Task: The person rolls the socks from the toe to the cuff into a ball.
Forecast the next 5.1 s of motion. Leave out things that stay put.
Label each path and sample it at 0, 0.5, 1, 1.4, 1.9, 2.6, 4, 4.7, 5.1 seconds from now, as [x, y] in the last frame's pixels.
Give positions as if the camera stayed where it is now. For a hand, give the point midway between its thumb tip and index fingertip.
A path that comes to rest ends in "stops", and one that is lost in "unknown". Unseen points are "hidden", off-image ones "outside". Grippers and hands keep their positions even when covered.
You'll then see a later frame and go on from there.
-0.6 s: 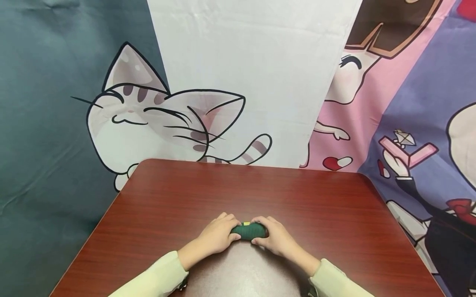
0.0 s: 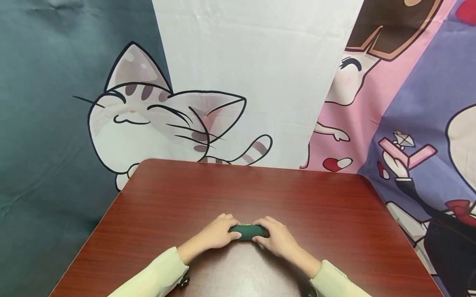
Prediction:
dark green socks with yellow patches: [248, 233] [249, 231] [251, 231] [251, 230] [251, 230] [250, 231] [252, 216] [263, 209] [259, 211]
left hand: [241, 234] [242, 231] [241, 232] [242, 231] [242, 232] [242, 233] [243, 214] [247, 198] [254, 209]
right hand: [252, 235] [252, 232] [251, 229] [253, 229] [253, 228] [253, 231] [253, 219] [269, 213] [263, 217]

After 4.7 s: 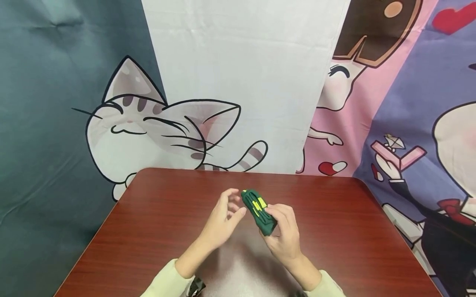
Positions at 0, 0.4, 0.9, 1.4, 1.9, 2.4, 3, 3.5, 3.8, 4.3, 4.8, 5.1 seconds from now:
dark green socks with yellow patches: [258, 212] [254, 214] [250, 214] [249, 212] [250, 214] [251, 217] [249, 217] [248, 215] [246, 214] [248, 218] [252, 219] [252, 211]
left hand: [243, 202] [249, 213] [248, 212] [248, 211] [249, 214] [250, 218] [250, 220] [247, 219] [242, 218] [242, 224] [247, 224] [250, 210]
right hand: [264, 216] [258, 220] [252, 227] [261, 222] [256, 212] [253, 215] [258, 215] [259, 212] [257, 209] [252, 213] [248, 209] [247, 194]

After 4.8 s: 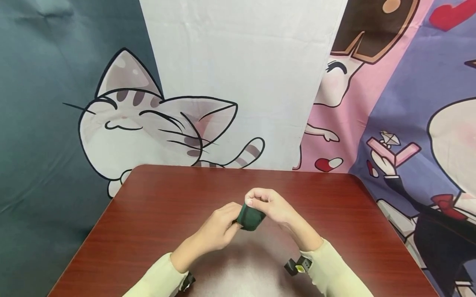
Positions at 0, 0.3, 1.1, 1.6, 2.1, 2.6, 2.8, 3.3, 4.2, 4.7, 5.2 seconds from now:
dark green socks with yellow patches: [250, 216] [250, 208] [246, 206] [241, 206] [242, 209] [243, 211] [243, 212] [235, 199] [244, 194] [244, 197] [248, 203]
left hand: [245, 221] [248, 207] [245, 202] [239, 203] [241, 207] [242, 208] [243, 208] [233, 194] [241, 190] [239, 197] [241, 198]
right hand: [246, 206] [244, 191] [250, 188] [253, 200] [252, 206] [252, 209] [252, 210] [252, 213] [241, 224] [254, 206] [251, 201]

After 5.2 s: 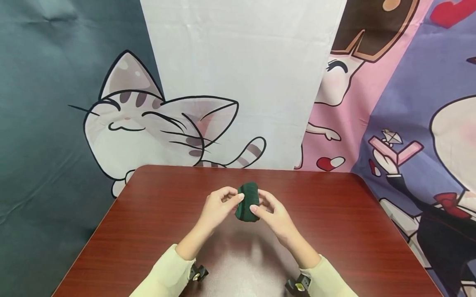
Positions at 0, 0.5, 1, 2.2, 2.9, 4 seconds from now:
dark green socks with yellow patches: [248, 202] [250, 204] [251, 210] stops
left hand: [242, 197] [244, 196] [246, 201] [246, 203] stops

